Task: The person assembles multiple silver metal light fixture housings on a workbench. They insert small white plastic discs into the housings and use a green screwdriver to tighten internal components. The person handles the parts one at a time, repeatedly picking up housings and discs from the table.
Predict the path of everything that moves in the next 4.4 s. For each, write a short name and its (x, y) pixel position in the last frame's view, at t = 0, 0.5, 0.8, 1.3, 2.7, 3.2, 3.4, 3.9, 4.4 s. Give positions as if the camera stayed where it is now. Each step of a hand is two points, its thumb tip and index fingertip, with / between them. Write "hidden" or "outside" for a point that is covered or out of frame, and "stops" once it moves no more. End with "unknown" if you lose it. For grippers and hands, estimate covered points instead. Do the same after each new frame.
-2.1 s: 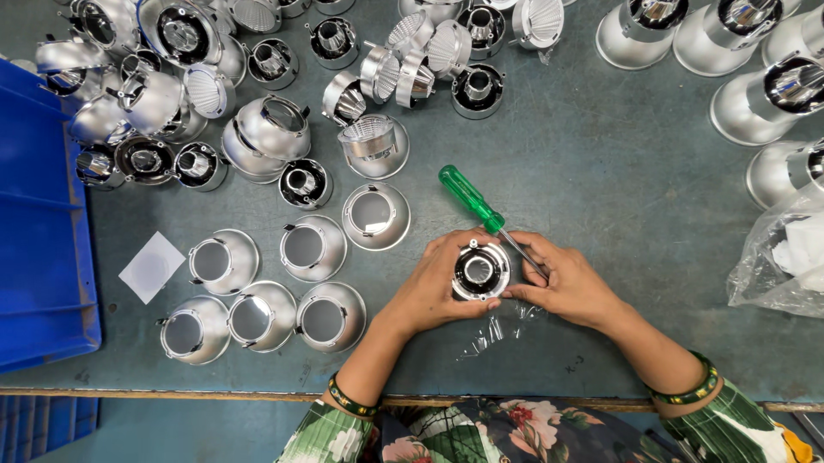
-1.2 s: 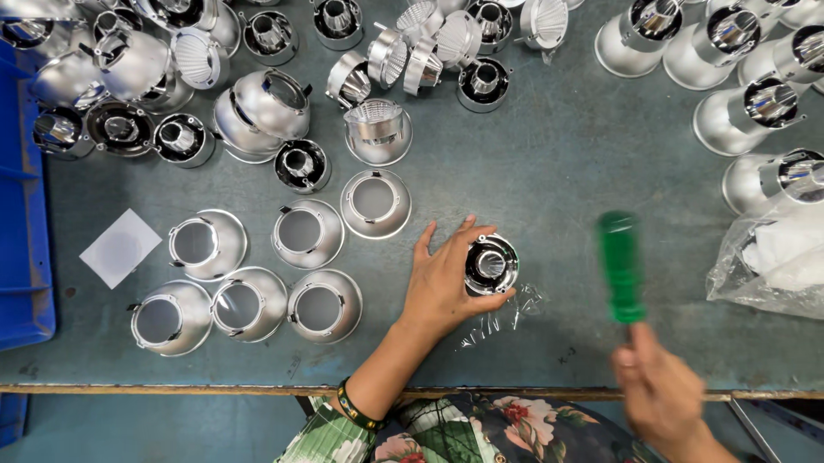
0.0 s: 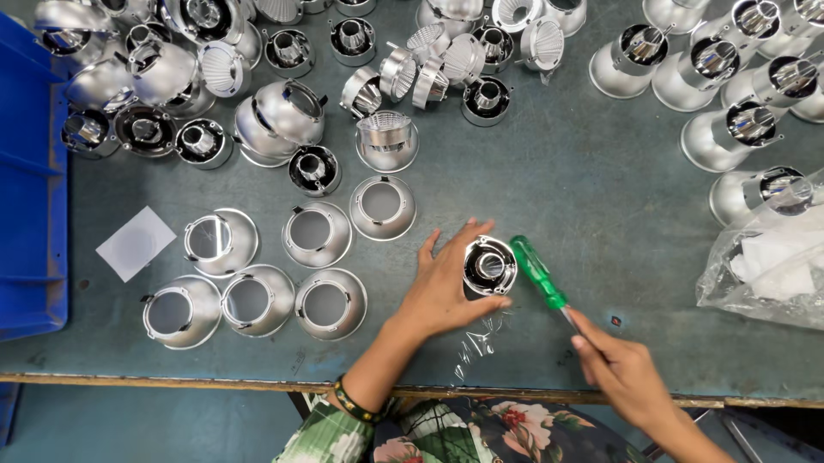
green-handled screwdriver: (558, 301) (567, 301) (558, 290) (599, 330) (583, 301) (594, 306) (550, 240) (508, 251) (736, 110)
silver housing with chrome insert: (488, 266) (477, 258) (485, 275) (491, 276) (478, 272) (474, 271) (479, 285) (484, 302) (697, 155)
silver housing with chrome insert: (727, 135) (727, 135) (727, 135) (727, 135) (727, 135) (727, 135) (727, 135) (727, 135) (773, 121)
left hand: (505, 309)/(487, 232) (502, 300)/(461, 216) (509, 309)/(477, 235) (516, 303)/(480, 243) (496, 305)/(460, 238) (496, 301)/(454, 234) (495, 318)/(452, 239) (493, 336)/(465, 255) (448, 294)/(431, 265)
right hand: (577, 345)/(571, 308) (601, 344)/(589, 312) (588, 332)/(575, 296) (618, 374)/(618, 344) (603, 331)/(604, 309) (584, 344)/(579, 319) (529, 284)/(520, 266) (522, 277)/(517, 279) (709, 131)/(724, 145)

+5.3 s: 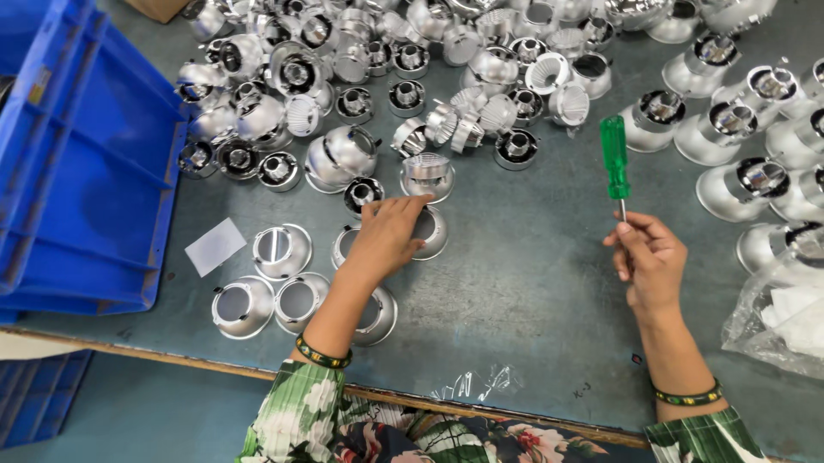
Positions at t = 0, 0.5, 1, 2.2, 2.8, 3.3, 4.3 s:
green-handled screwdriver: (619, 193) (600, 199) (587, 200) (510, 249) (507, 252) (507, 252) (501, 263)
silver cone housing: (422, 230) (510, 307) (500, 294) (491, 304) (496, 298) (496, 298) (485, 313)
ribbed chrome reflector insert: (426, 171) (426, 171) (434, 169) (505, 287) (503, 283) (501, 288) (491, 301)
left hand: (421, 246)/(429, 194) (513, 304)/(554, 292) (432, 195)/(453, 155) (521, 324)/(492, 255) (526, 323)/(494, 256) (525, 335)/(491, 248) (510, 336)/(492, 277)
right hand: (623, 225)/(618, 217) (606, 231)/(602, 223) (596, 234)/(592, 224) (517, 317)/(513, 273) (520, 318)/(515, 277) (517, 321)/(514, 276) (516, 333)/(510, 276)

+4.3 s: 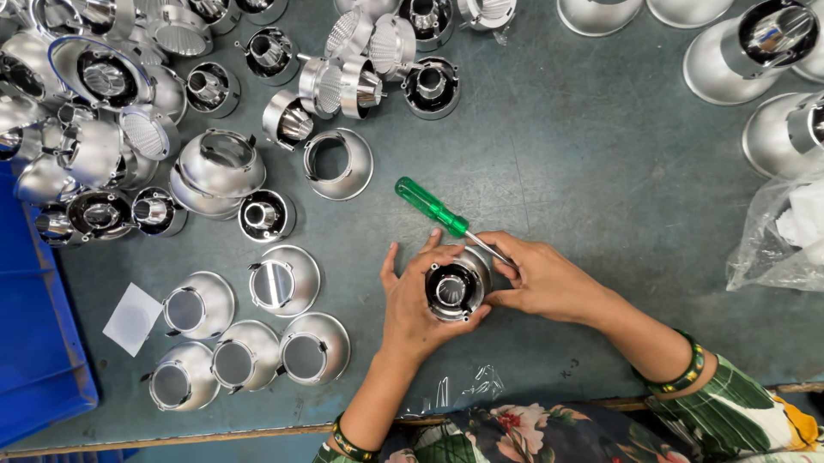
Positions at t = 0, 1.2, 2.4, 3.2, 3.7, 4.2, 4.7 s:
green-handled screwdriver: (460, 228) (581, 290) (535, 269) (611, 304) (566, 274) (548, 281) (640, 307)
silver cone housing: (460, 280) (482, 265) (466, 270) (470, 271) (473, 273) (483, 279) (476, 278)
ribbed chrome reflector insert: (452, 289) (469, 275) (452, 287) (455, 285) (457, 291) (469, 296) (463, 298)
left hand: (486, 311)/(449, 256) (501, 294)/(465, 234) (486, 309)/(433, 247) (503, 297)/(444, 246) (480, 316)/(445, 239) (498, 321)/(454, 255) (504, 314)/(443, 266)
right hand: (492, 305)/(474, 239) (598, 338)/(594, 313) (556, 314)/(539, 279) (603, 344)/(607, 313) (584, 318)/(577, 279) (570, 325)/(562, 286) (623, 349)/(628, 317)

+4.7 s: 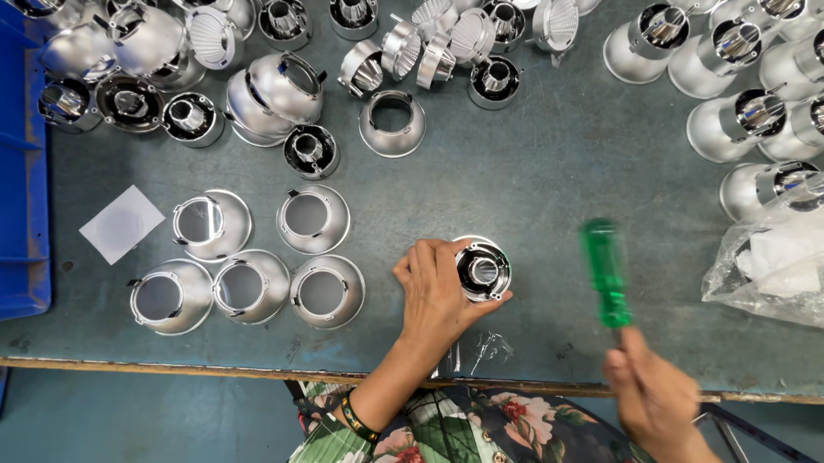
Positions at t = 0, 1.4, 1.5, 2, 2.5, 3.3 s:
green-handled screwdriver: (617, 319) (575, 311) (608, 281) (588, 268) (543, 239) (530, 214)
silver cone housing: (479, 268) (470, 244) (477, 246) (478, 247) (477, 245) (573, 179)
ribbed chrome reflector insert: (482, 271) (471, 237) (479, 242) (480, 243) (480, 238) (605, 171)
left hand: (508, 298)/(463, 242) (491, 275)/(454, 205) (498, 275)/(465, 202) (501, 277)/(466, 211) (499, 272)/(466, 205) (449, 352)/(452, 344)
right hand: (599, 352)/(608, 323) (600, 345)/(587, 309) (621, 330)/(617, 293) (580, 304)/(585, 275) (552, 278)/(554, 245) (566, 191)/(631, 137)

